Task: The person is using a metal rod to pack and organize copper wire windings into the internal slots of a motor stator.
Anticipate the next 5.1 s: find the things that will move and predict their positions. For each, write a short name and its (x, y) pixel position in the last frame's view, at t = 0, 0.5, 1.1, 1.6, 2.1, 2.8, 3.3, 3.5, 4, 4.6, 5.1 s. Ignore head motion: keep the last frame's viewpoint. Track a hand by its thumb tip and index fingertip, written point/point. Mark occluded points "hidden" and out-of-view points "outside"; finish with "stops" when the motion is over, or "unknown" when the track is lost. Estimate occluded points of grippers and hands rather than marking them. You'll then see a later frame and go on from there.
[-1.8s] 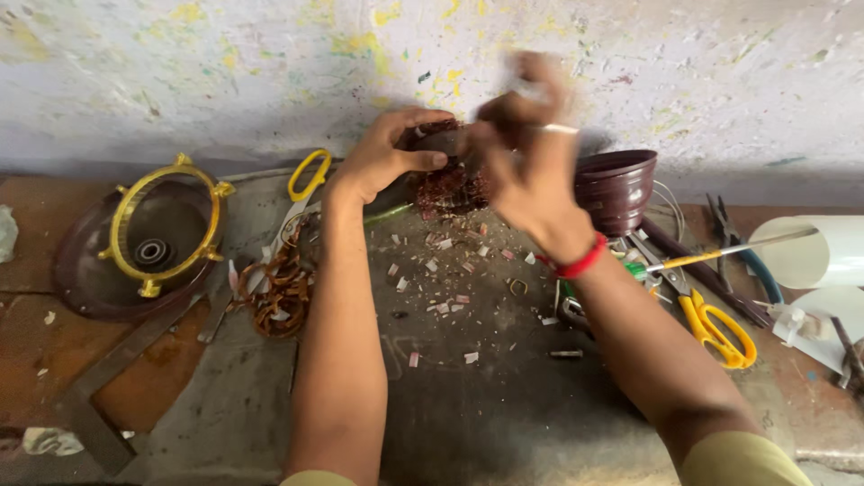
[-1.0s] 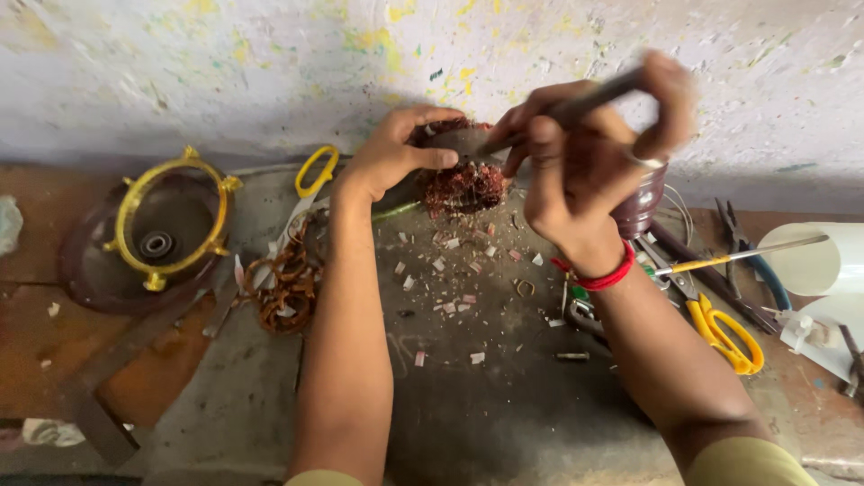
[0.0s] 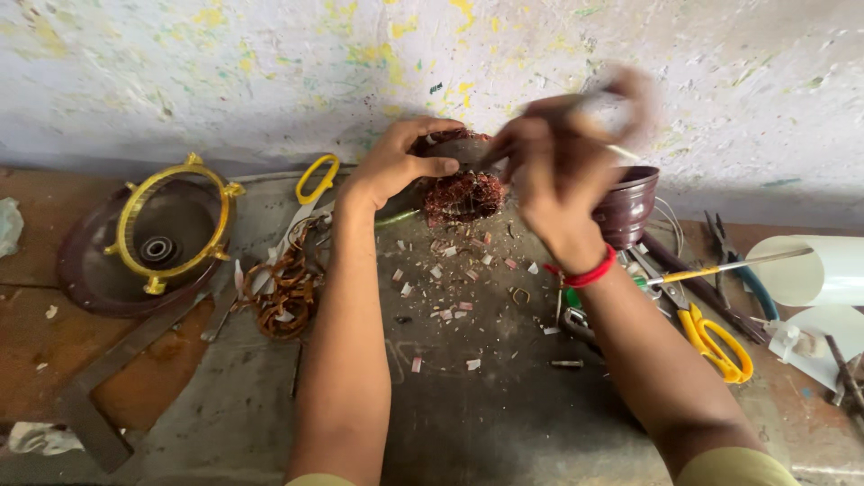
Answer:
motor stator with copper windings: (460, 175) (463, 168) (482, 176) (454, 190) (456, 189) (458, 187) (449, 189) (454, 185) stops
dark metal rod: (547, 126) (541, 107) (572, 116) (538, 131) (535, 128) (582, 116) (516, 134) (589, 116) (527, 138) (586, 128) (558, 129)
left hand: (460, 174)/(459, 128) (424, 183)/(419, 132) (454, 187)/(450, 142) (432, 180)/(449, 140) (461, 185)/(452, 139) (456, 176)/(453, 138) (449, 170)/(450, 137) (447, 165)/(446, 135) (439, 158)/(443, 130) (437, 153)/(437, 127) (448, 154)/(443, 128)
right hand: (502, 124)/(562, 63) (522, 111)/(584, 57) (569, 108)/(633, 59) (538, 111)/(600, 59) (525, 112)/(581, 67) (578, 107)/(622, 75) (507, 122)/(544, 73) (535, 110)/(588, 65) (527, 118)/(600, 70) (530, 110)/(589, 63) (526, 119)/(571, 66)

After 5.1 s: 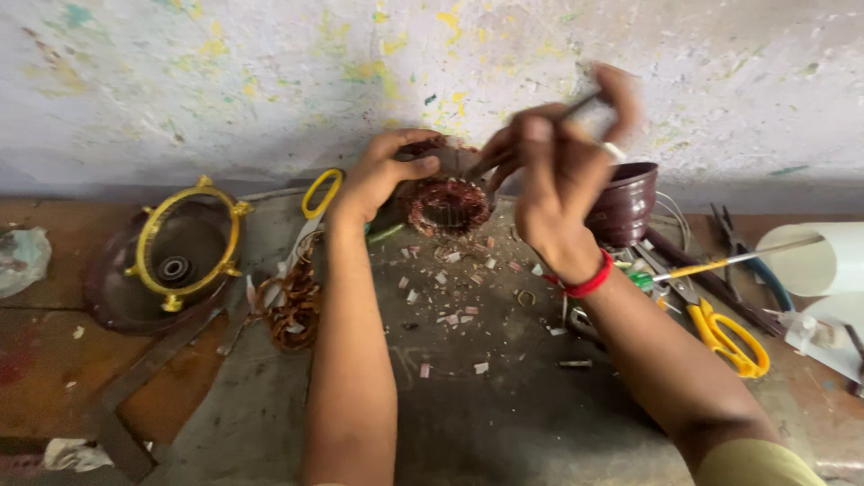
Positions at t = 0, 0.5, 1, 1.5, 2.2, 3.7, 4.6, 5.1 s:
motor stator with copper windings: (447, 189) (452, 192) (452, 189) (453, 183) (467, 189) (464, 190) (471, 192) (473, 187)
dark metal rod: (537, 135) (608, 121) (504, 116) (547, 114) (555, 109) (489, 123) (530, 116) (506, 111)
left hand: (440, 163)/(435, 138) (464, 176)/(455, 143) (447, 176)/(453, 137) (447, 156)/(449, 131) (463, 179)/(459, 148) (462, 158)/(461, 139) (464, 164)/(463, 142) (445, 203)/(443, 143)
right hand: (506, 127)/(545, 74) (497, 95)/(549, 26) (501, 104)/(542, 53) (505, 97)/(555, 46) (534, 92)/(603, 52) (486, 134)/(488, 58) (508, 122)/(523, 65) (505, 118)/(523, 41)

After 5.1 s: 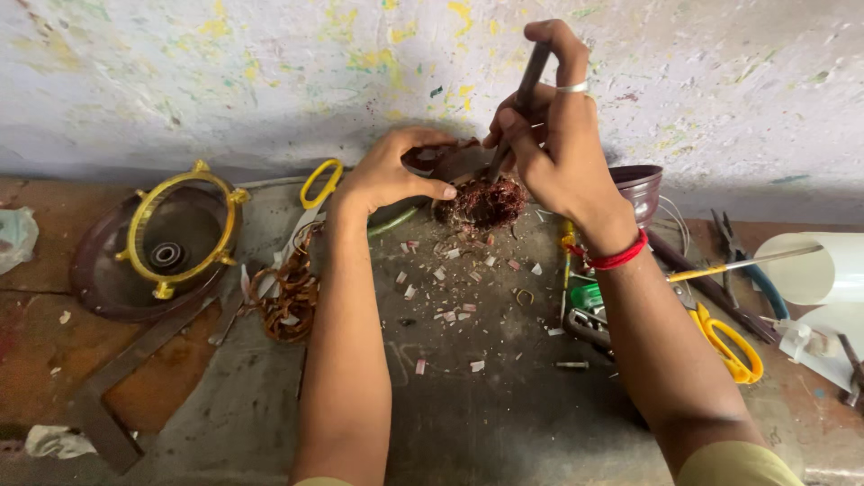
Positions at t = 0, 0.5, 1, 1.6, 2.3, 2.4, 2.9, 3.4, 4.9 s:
motor stator with copper windings: (478, 185) (484, 178) (483, 177) (483, 180) (487, 180) (490, 182) (494, 180) (499, 178) (485, 186)
dark metal rod: (518, 108) (536, 109) (536, 96) (526, 105) (516, 103) (515, 98) (528, 93) (542, 88) (571, 120)
left hand: (449, 200)/(449, 139) (464, 181)/(459, 137) (470, 183)/(465, 137) (470, 182)/(461, 140) (476, 183)/(471, 136) (480, 183)/(473, 133) (465, 213)/(445, 139) (486, 207)/(453, 116) (470, 194)/(447, 117)
right hand: (516, 115)/(540, 37) (537, 99)/(579, 38) (530, 89)/(577, 19) (531, 116)/(545, 55) (520, 116)/(563, 30) (516, 112)/(554, 26) (521, 108)/(561, 19) (534, 103)/(576, 15) (568, 106)/(620, 58)

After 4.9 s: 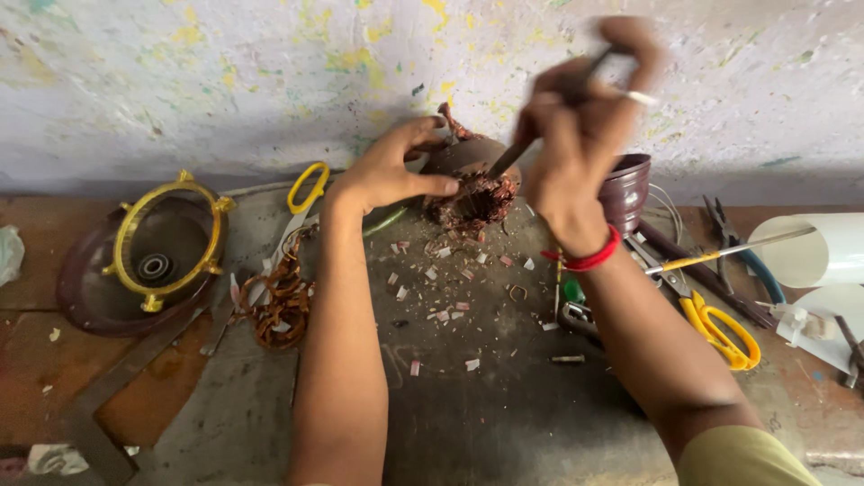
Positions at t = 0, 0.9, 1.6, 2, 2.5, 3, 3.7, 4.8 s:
motor stator with copper windings: (473, 182) (474, 185) (471, 185) (465, 185) (451, 179) (474, 182) (468, 187) (464, 182)
dark metal rod: (551, 112) (592, 140) (613, 137) (514, 142) (473, 136) (515, 127) (505, 127) (508, 119)
left hand: (457, 191)/(431, 114) (462, 169)/(448, 136) (462, 170)/(453, 136) (461, 167)/(450, 136) (464, 165)/(464, 144) stops
right hand: (548, 98)/(597, 46) (680, 120)/(612, 154) (738, 114)/(639, 157) (584, 90)/(538, 146) (497, 80)/(477, 135) (534, 84)/(523, 65) (496, 152)/(540, 64) (509, 132)/(533, 68)

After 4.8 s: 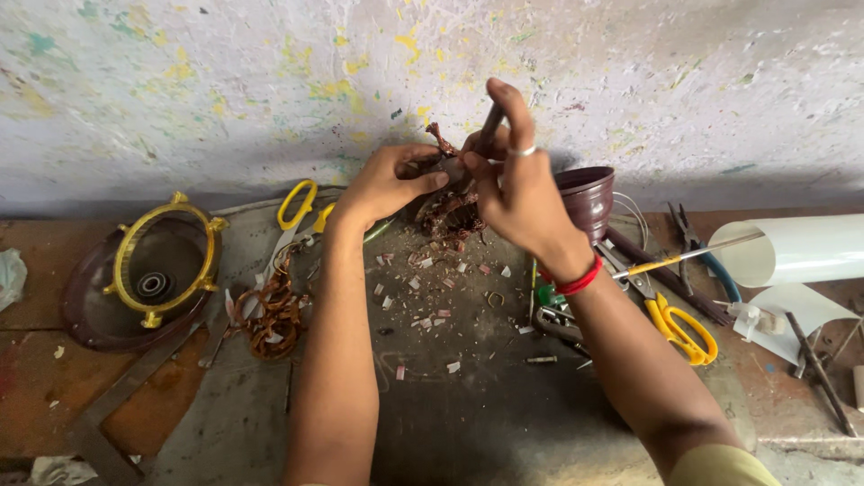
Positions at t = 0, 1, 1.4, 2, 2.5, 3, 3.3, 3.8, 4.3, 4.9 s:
dark metal rod: (483, 143) (565, 141) (565, 159) (487, 149) (526, 146) (489, 135) (499, 125) (449, 167) (503, 144) (501, 147)
left hand: (447, 183)/(445, 160) (450, 182)/(445, 161) (451, 180)/(447, 160) (455, 181)/(450, 169) (455, 178)/(448, 160) (456, 177)/(451, 162) (457, 176)/(448, 159) (457, 171)/(452, 155) (451, 178)/(435, 146) (443, 231)/(429, 155)
right hand: (486, 153)/(502, 100) (517, 139)/(580, 81) (526, 153)/(518, 139) (483, 156)/(512, 94) (515, 151)/(568, 106) (478, 154)/(516, 80) (479, 155)/(537, 61) (467, 192)/(436, 129) (508, 134)/(540, 86) (497, 146)/(541, 96)

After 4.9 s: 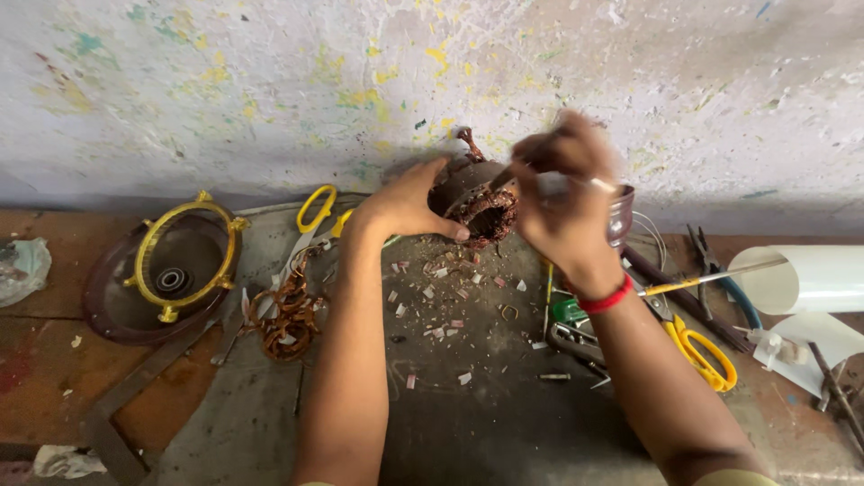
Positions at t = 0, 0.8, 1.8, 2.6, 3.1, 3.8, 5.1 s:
dark metal rod: (527, 161) (506, 146) (539, 154) (515, 139) (496, 170) (502, 174) (512, 168)
right hand: (521, 159)/(571, 113) (491, 165)/(547, 89) (514, 168)/(591, 109) (492, 178)/(547, 88) (479, 185)/(504, 126) (490, 187)/(511, 124) (495, 175)/(530, 116)

